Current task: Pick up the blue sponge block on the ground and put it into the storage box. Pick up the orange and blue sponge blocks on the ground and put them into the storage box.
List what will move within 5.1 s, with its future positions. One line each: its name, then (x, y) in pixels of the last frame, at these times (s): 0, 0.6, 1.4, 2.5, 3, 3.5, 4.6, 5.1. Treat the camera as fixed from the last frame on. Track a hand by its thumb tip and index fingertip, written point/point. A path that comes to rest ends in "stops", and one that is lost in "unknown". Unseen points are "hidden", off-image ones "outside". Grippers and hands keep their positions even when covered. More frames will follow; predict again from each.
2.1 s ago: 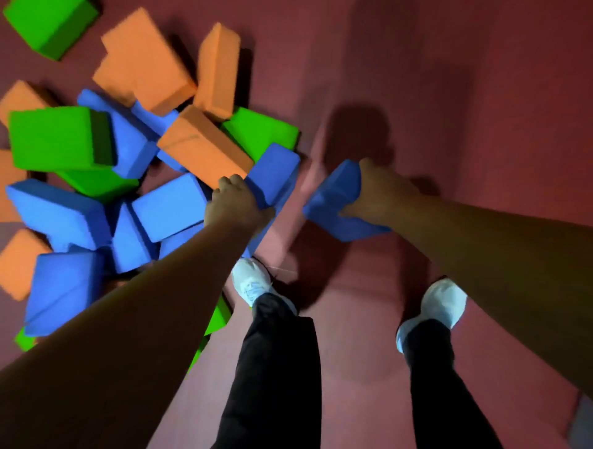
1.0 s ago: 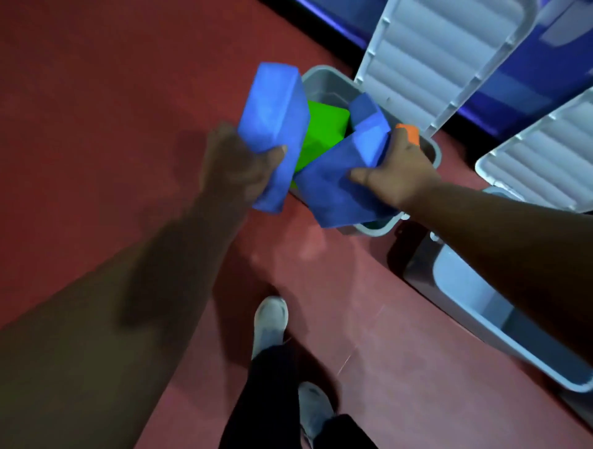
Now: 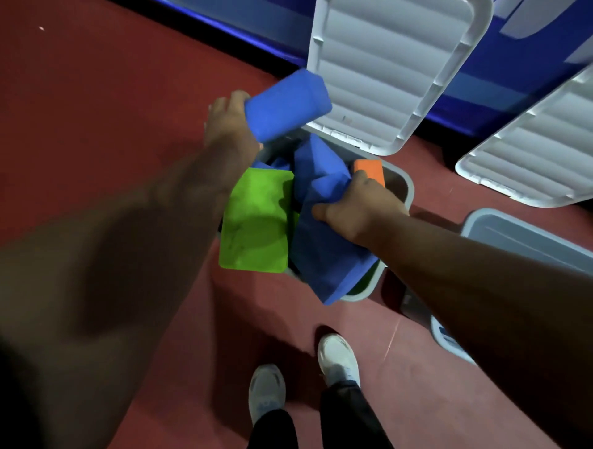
blue sponge block: (285, 106) (278, 133) stops
blue sponge block: (332, 243) (342, 234) (365, 245) stops
left hand: (259, 148)/(248, 109) (264, 175)/(252, 177) (220, 235)/(218, 226) (176, 333)/(182, 326) outside outside outside outside
right hand: (313, 210)/(351, 187) (344, 168)/(368, 176) (333, 222)/(348, 201) (254, 282)/(259, 271) outside outside outside outside

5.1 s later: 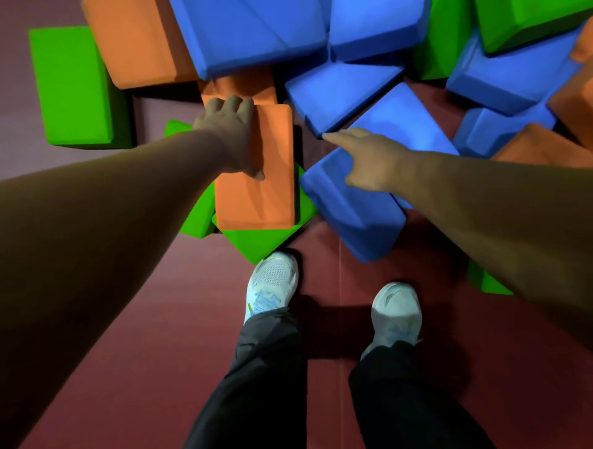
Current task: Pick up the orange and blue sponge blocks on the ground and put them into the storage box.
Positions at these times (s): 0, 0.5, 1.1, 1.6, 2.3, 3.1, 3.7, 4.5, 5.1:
orange sponge block: (256, 169) (253, 188) (342, 233) (414, 365) outside outside outside outside outside
blue sponge block: (354, 206) (362, 229) (438, 271) outside outside outside outside outside outside
left hand: (263, 186)/(244, 107) (251, 182)/(226, 131) (367, 265)/(362, 168) (442, 442)/(491, 367) outside outside outside outside outside
right hand: (357, 176)/(327, 135) (347, 230)/(351, 186) (455, 297)/(511, 233) outside outside outside outside outside outside

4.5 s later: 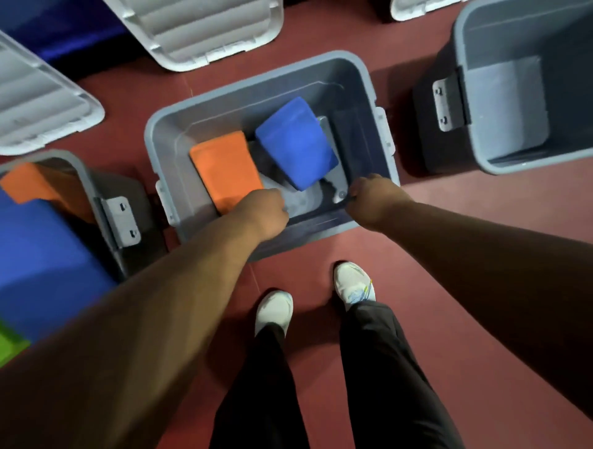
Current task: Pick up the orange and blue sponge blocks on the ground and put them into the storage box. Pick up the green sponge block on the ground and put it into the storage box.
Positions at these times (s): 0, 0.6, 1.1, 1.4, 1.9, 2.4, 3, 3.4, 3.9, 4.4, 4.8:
left hand: (283, 211)/(278, 212) (410, 286)/(400, 282) outside outside outside outside outside outside outside outside outside
right hand: (349, 205)/(355, 199) (441, 333)/(443, 322) outside outside outside outside outside outside outside outside outside

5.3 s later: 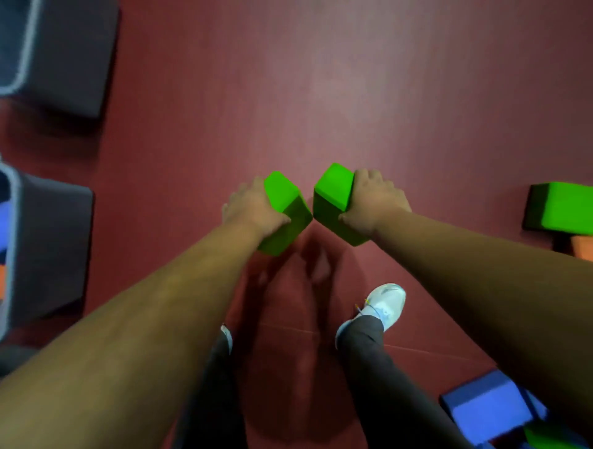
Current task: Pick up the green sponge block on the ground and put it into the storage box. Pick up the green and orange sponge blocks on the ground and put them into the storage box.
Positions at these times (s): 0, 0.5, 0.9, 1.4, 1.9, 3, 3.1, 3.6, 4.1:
green sponge block: (284, 213) (83, 246) outside outside stops
green sponge block: (338, 204) (156, 214) outside outside stops
orange sponge block: (582, 247) (582, 247) (582, 247) (582, 247) (582, 247) (582, 247) (582, 247) (582, 247) (589, 272)
left hand: (291, 221)/(262, 190) (48, 255)/(12, 246) outside outside (90, 247)/(84, 245) (589, 232)/(570, 230) outside/(580, 227) outside outside
right hand: (340, 217)/(359, 184) (80, 244)/(97, 203) outside outside (110, 228)/(132, 225) outside outside outside outside

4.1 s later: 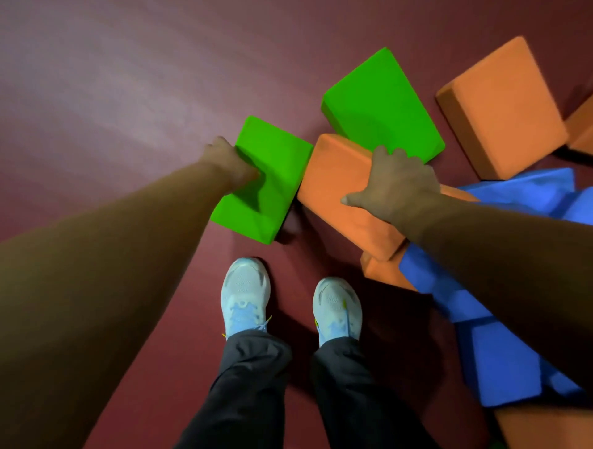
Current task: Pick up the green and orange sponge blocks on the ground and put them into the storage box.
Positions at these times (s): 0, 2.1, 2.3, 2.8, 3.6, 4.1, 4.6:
green sponge block: (263, 180) outside outside outside outside outside outside
orange sponge block: (352, 194) outside outside outside outside outside outside
left hand: (258, 174)/(223, 153) outside outside outside outside outside outside
right hand: (340, 202)/(380, 164) outside outside outside outside outside outside

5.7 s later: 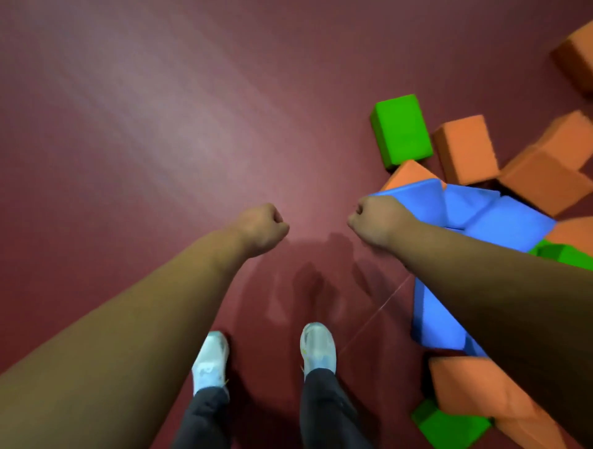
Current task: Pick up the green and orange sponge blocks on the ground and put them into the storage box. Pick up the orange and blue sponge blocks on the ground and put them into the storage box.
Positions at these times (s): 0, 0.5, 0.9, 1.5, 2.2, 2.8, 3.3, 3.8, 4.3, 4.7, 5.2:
orange sponge block: (410, 176) (410, 176) (410, 176) (422, 176) (398, 195) (336, 143) (213, 163) (124, 331) outside outside outside
creased blue sponge block: (412, 202) (412, 202) (412, 202) (412, 203) (395, 231) (386, 173) (263, 136) (122, 283) outside outside outside
left hand: (283, 226)/(281, 230) (328, 168)/(324, 177) (349, 184)/(344, 189) (412, 164)/(403, 158) (400, 205)/(392, 189) (336, 148)/(327, 123) (214, 162)/(189, 145) (124, 332)/(90, 339) outside outside outside
right hand: (353, 213)/(363, 221) (397, 177)/(391, 192) (412, 204)/(420, 204) (438, 199)/(447, 207) (401, 243)/(418, 239) (384, 179)/(415, 164) (266, 142)/(276, 106) (130, 286)/(114, 253) outside outside outside

